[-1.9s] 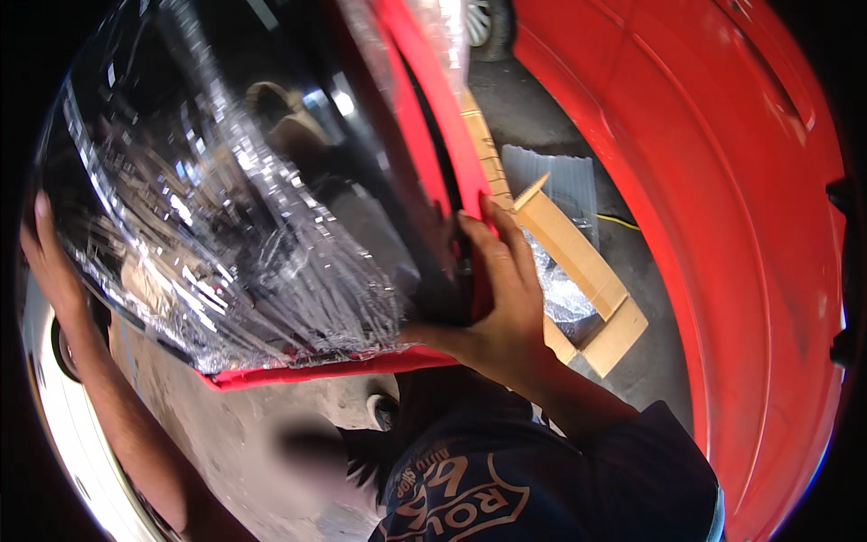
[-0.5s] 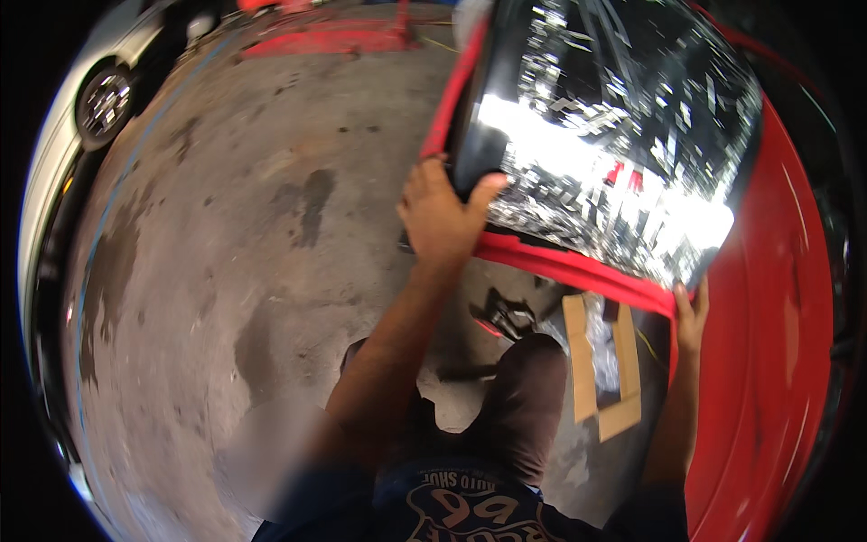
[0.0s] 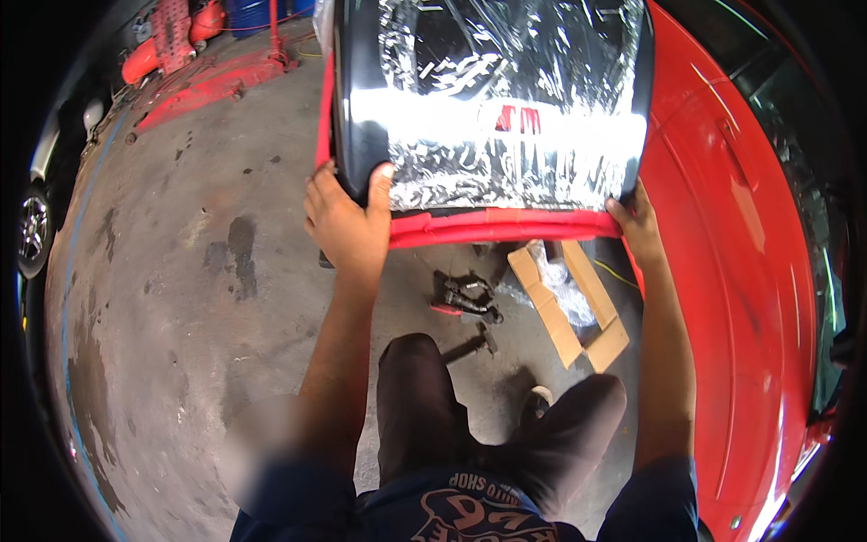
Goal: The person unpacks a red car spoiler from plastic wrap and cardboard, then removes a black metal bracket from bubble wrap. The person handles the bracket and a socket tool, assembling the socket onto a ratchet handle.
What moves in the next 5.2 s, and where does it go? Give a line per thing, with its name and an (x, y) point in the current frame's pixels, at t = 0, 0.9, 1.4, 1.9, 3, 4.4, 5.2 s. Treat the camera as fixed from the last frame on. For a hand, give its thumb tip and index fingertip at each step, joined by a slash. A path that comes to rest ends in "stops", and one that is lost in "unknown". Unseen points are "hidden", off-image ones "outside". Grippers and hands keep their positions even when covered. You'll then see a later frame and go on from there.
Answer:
red and black plastic-wrapped car part: (494, 115) (410, 154) (395, 164) (360, 133) (357, 129) (361, 134) (382, 131)
open cardboard box: (569, 305) (559, 297) (568, 296) (566, 301) (626, 307) stops
large bubble wrap bag: hidden hidden hidden hidden (545, 318) (552, 323) (567, 326)
small whitish bubble wrap: (566, 291) (566, 291) (566, 291) (566, 309) (613, 369) stops
left hand: (390, 171)/(332, 164) (308, 155)/(271, 156) (301, 160)/(265, 164) (265, 148)/(235, 158) (267, 140)/(239, 154) (270, 142)/(249, 148) (289, 148)/(265, 151)
right hand: (610, 201)/(624, 173) (541, 344)/(558, 329) (544, 345)/(559, 342) (564, 344)/(577, 345) (568, 456)/(577, 446) (561, 320)/(561, 320) (576, 273)/(573, 277)

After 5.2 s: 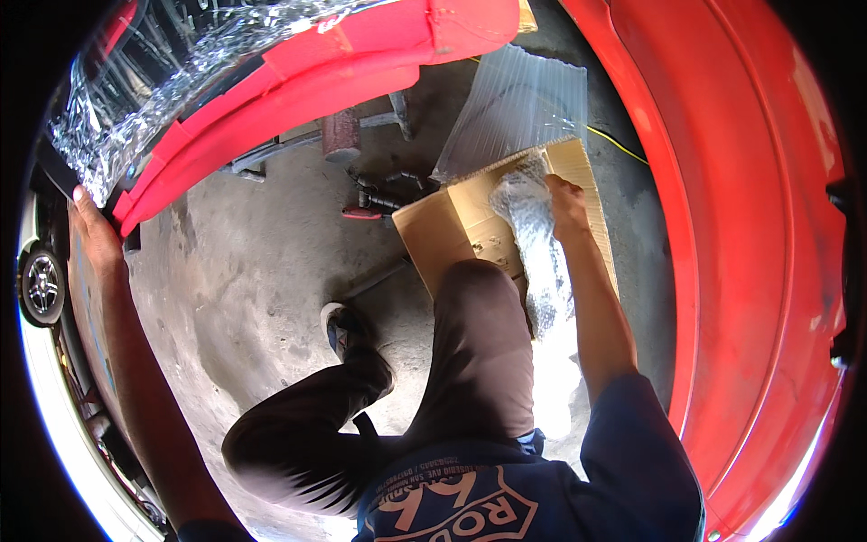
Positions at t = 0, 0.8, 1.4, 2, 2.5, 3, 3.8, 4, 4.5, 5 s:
red and black plastic-wrapped car part: (190, 68) (195, 45) stops
large bubble wrap bag: (539, 244) (484, 215) (464, 213) (460, 214) (453, 207) (446, 202) (454, 212) (458, 212) (452, 195) (439, 202)
black metal bracket: hidden hidden hidden hidden (509, 241) (486, 267) (487, 260) (494, 267) (497, 272) (514, 314)
left hand: (76, 200)/(85, 188) (476, 206)/(479, 199) (457, 238)/(458, 203) (510, 266)/(518, 246) (490, 219)/(504, 210) (493, 236)/(502, 226) (478, 297)/(483, 283) (480, 319)/(483, 311) (437, 266)/(439, 255) (464, 256)/(458, 233)
right hand: (548, 173)/(544, 177) (512, 200)/(508, 214) (466, 246)/(470, 244) (519, 257)/(513, 260) (532, 238)/(531, 228) (492, 253)/(509, 259) (499, 244)/(518, 241) (503, 235)/(524, 238) (525, 270)/(540, 252) (546, 334)/(567, 317)

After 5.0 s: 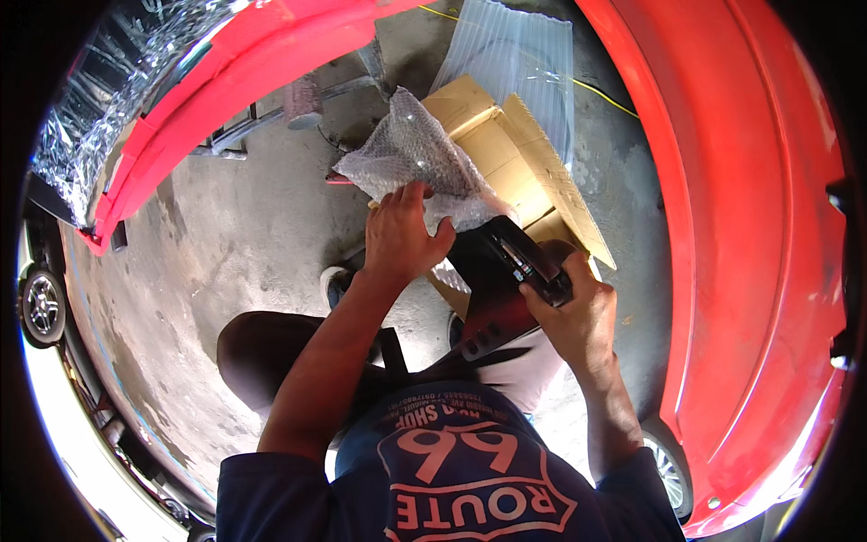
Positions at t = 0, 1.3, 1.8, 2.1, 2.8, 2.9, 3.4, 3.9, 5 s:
large bubble wrap bag: (413, 160) (399, 177) (396, 173) (387, 167) (375, 178) stops
black metal bracket: (499, 271) (532, 302) (506, 281) (512, 281) (536, 260) (508, 232) (345, 183) (369, 228) (525, 138)
left hand: (444, 214)/(437, 190) (476, 240)/(473, 233) (490, 209)/(487, 203) (450, 165)/(445, 167) (459, 240)/(467, 227) (444, 285)/(459, 265) (316, 287)/(369, 264) (300, 326)/(350, 266) (257, 404)/(283, 336)
right hand: (532, 290)/(554, 273) (566, 322)/(592, 312) (505, 271)/(529, 243) (531, 290)/(553, 263) (584, 360)/(618, 330) (570, 340)/(606, 305) (448, 314)/(500, 242) (430, 340)/(443, 271) (522, 257)/(535, 181)

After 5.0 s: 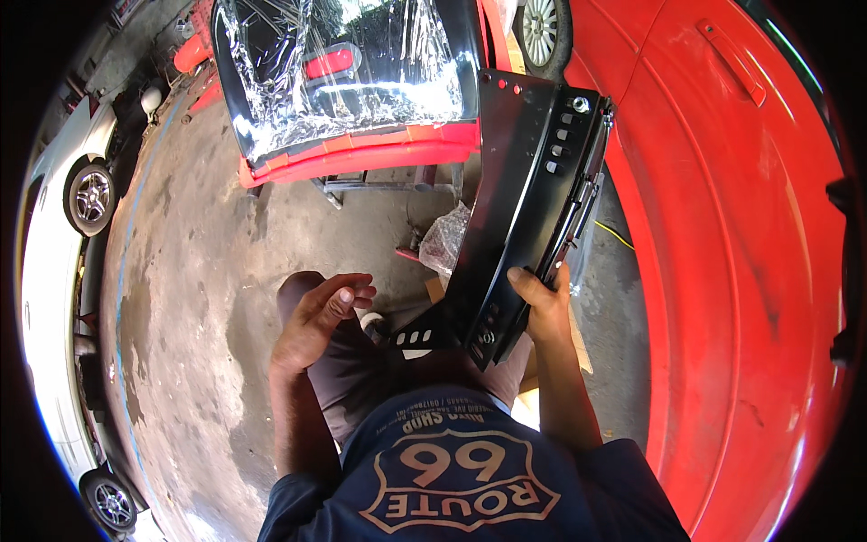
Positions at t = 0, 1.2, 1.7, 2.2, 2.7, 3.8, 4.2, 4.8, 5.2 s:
black metal bracket: (522, 217) (530, 175) (513, 176) (509, 153) (493, 135) (347, 219) (342, 216) (263, 292) (225, 347)
left hand: (350, 287)/(369, 281) (350, 260)/(386, 264) (374, 328)/(409, 259) (344, 291)/(357, 262) (431, 281)/(425, 225) (284, 261)/(350, 213) (280, 270)/(336, 220) (203, 289)/(225, 250) (185, 332)/(196, 306)
right hand: (511, 272)/(525, 241) (525, 219)/(520, 187) (520, 192)/(521, 159) (495, 222)/(508, 181) (459, 223)/(495, 194) (535, 271)/(531, 258) (501, 303)/(489, 294) (512, 287)/(497, 288) (548, 274)/(561, 261)

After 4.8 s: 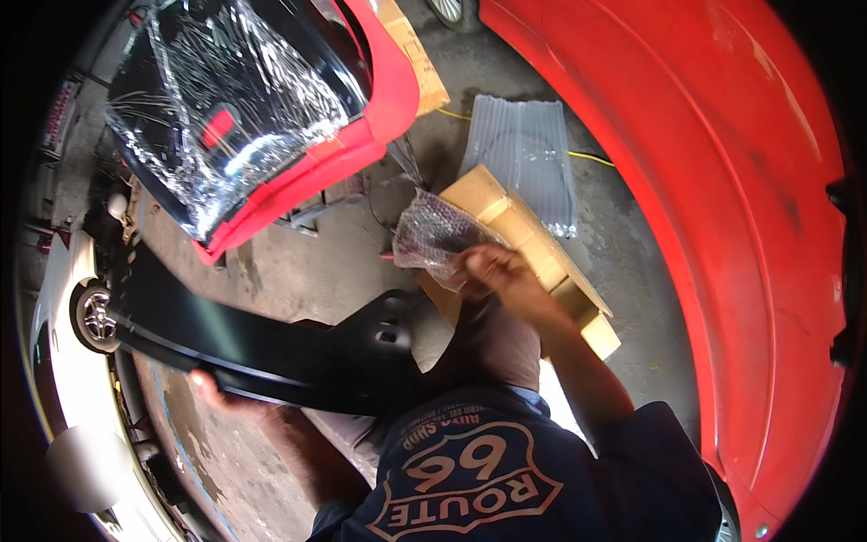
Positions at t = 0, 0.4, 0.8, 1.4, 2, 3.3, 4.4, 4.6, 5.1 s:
open cardboard box: (528, 257) (528, 257) (528, 257) (534, 248) (519, 259) (425, 225) stops
small whitish bubble wrap: hidden (560, 398) hidden hidden hidden (577, 418) (379, 222) (370, 234) (323, 232)
black metal bracket: (257, 352) (252, 408) (258, 409) (316, 356) (343, 312) (328, 297) (327, 320) stops
left hand: (194, 377)/(201, 336) (206, 413)/(208, 386) (215, 415)/(219, 390) (297, 339)/(298, 344) (355, 319)/(336, 315) (345, 320)/(335, 317) (322, 305)/(372, 255) (345, 282)/(354, 263) (331, 248)/(330, 244)
right hand: (480, 264)/(468, 269) (533, 227)/(541, 209) (409, 295)/(392, 280) (504, 277)/(488, 243) (540, 303)/(548, 286) (582, 410)/(608, 424) (351, 313)/(356, 278) (344, 325)/(351, 295) (378, 75)/(392, 57)

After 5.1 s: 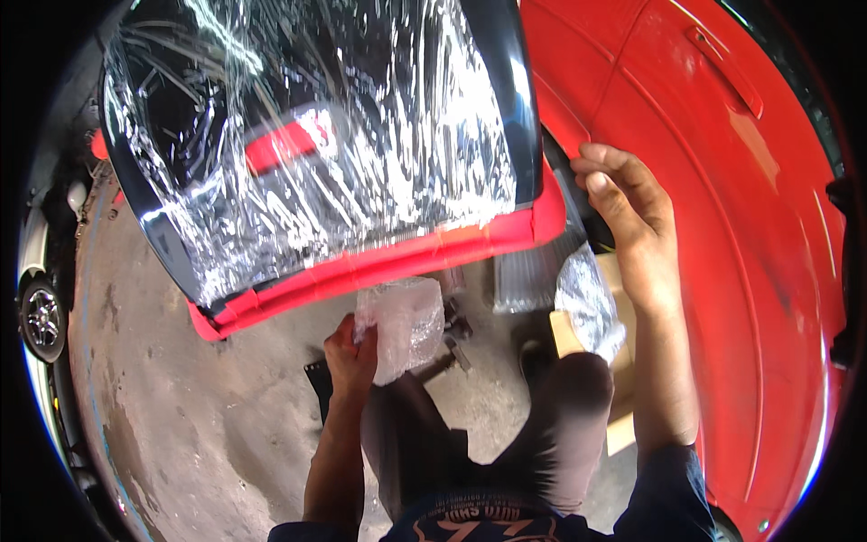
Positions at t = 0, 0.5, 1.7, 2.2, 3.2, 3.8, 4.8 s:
red and black plastic-wrapped car part: (325, 149) (338, 95) (346, 153) (370, 188) (413, 143) stops
small whitish bubble wrap: (402, 325) (358, 357) (404, 441) (417, 472) stops
red-handled ratchet: (422, 332) (422, 332) (422, 332) (422, 332) (422, 332) (421, 330) (435, 414)
sockets on a wire loop: (457, 325) (457, 325) (457, 325) (457, 325) (457, 325) (457, 325) (426, 352)
left hand: (369, 330)/(367, 326) (308, 367)/(303, 365) (381, 430)/(364, 441) (305, 348)/(304, 345) (360, 459)/(355, 454) (385, 387)/(382, 382) (435, 410)/(434, 416)
right hand: (593, 176)/(587, 152) (480, 132)/(518, 56) (522, 111)/(504, 64) (535, 150)/(532, 139) (491, 313)/(488, 309) (449, 335)/(441, 328) (432, 340)/(424, 326)

